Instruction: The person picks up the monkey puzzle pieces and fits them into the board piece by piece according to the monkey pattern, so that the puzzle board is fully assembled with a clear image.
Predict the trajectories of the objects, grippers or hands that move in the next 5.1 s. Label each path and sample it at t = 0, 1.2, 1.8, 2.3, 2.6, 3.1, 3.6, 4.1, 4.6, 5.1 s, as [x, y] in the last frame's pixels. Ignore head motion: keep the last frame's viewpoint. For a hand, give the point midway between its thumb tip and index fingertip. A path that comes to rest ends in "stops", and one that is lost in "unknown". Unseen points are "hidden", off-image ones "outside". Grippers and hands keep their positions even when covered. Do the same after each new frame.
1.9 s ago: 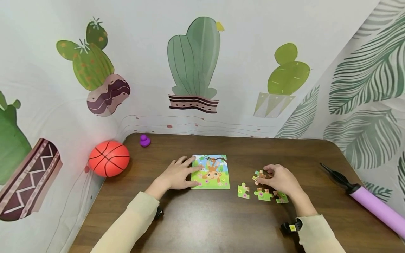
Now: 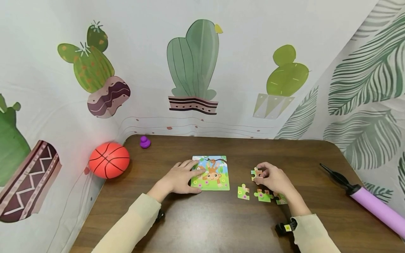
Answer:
monkey face puzzle piece: [256, 174] [238, 172] [216, 171] [211, 169] stops
right hand: [257, 174] [239, 168] [219, 168] [214, 168] [213, 168] [212, 168] [212, 168] [212, 167] [214, 169] [216, 169]

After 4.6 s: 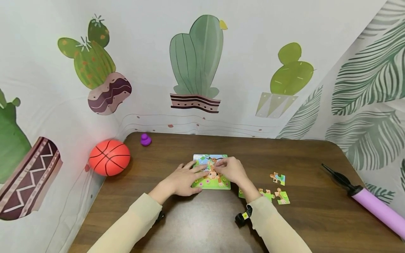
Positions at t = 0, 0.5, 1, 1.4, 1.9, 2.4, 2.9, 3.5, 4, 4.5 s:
right hand: [215, 168] [218, 168] [231, 166] [254, 165] [278, 168] [282, 177] stops

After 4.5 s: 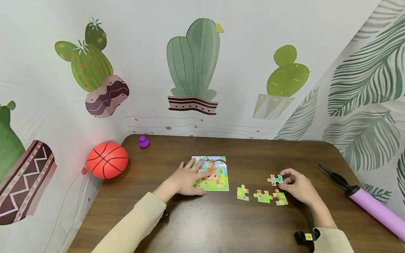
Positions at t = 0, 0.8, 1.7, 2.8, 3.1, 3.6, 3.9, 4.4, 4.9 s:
blue and green puzzle piece: [275, 179] [276, 176] [240, 174] [222, 172] stops
right hand: [280, 181] [281, 174] [246, 172] [226, 172] [227, 173] [225, 174] [225, 173] stops

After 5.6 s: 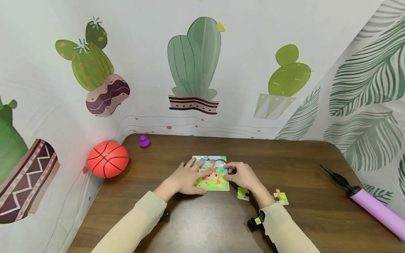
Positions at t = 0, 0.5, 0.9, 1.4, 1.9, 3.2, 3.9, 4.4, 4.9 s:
square monkey puzzle board: [211, 174] [211, 174] [211, 170] [212, 167] [213, 163] stops
blue and green puzzle piece: [220, 171] [220, 171] [221, 168] [221, 165] [222, 161] hidden hidden hidden hidden
green flowered corner puzzle piece: [243, 193] [243, 193] [243, 193] [243, 193] [243, 193] [241, 194] [238, 191] [225, 180] [204, 170]
right hand: [224, 173] [240, 182] [248, 197] [246, 196] [247, 197] [245, 196] [241, 188] [227, 176] [211, 168]

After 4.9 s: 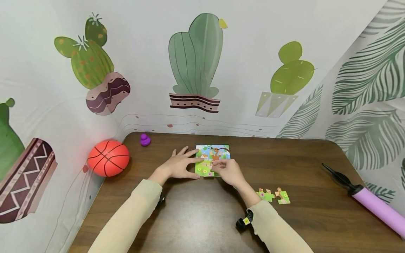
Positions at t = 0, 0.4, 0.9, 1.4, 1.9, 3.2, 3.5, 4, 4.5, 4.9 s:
right hand: [212, 167] [207, 165] [207, 165] [207, 165] [214, 165] [261, 179] [266, 192] [266, 197] stops

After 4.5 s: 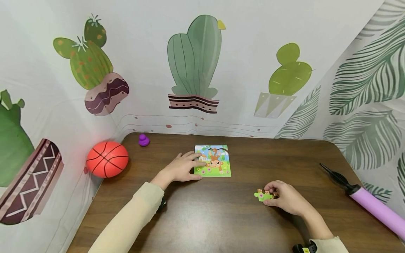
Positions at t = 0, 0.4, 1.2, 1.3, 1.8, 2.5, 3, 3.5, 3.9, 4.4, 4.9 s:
green and orange edge puzzle piece: [263, 195] [264, 195] [264, 186] [263, 185] [249, 177] [223, 170] [213, 168] stops
right hand: [265, 198] [265, 198] [267, 185] [266, 183] [253, 174] [227, 167] [217, 165] [216, 165] [218, 166] [219, 170] [219, 170]

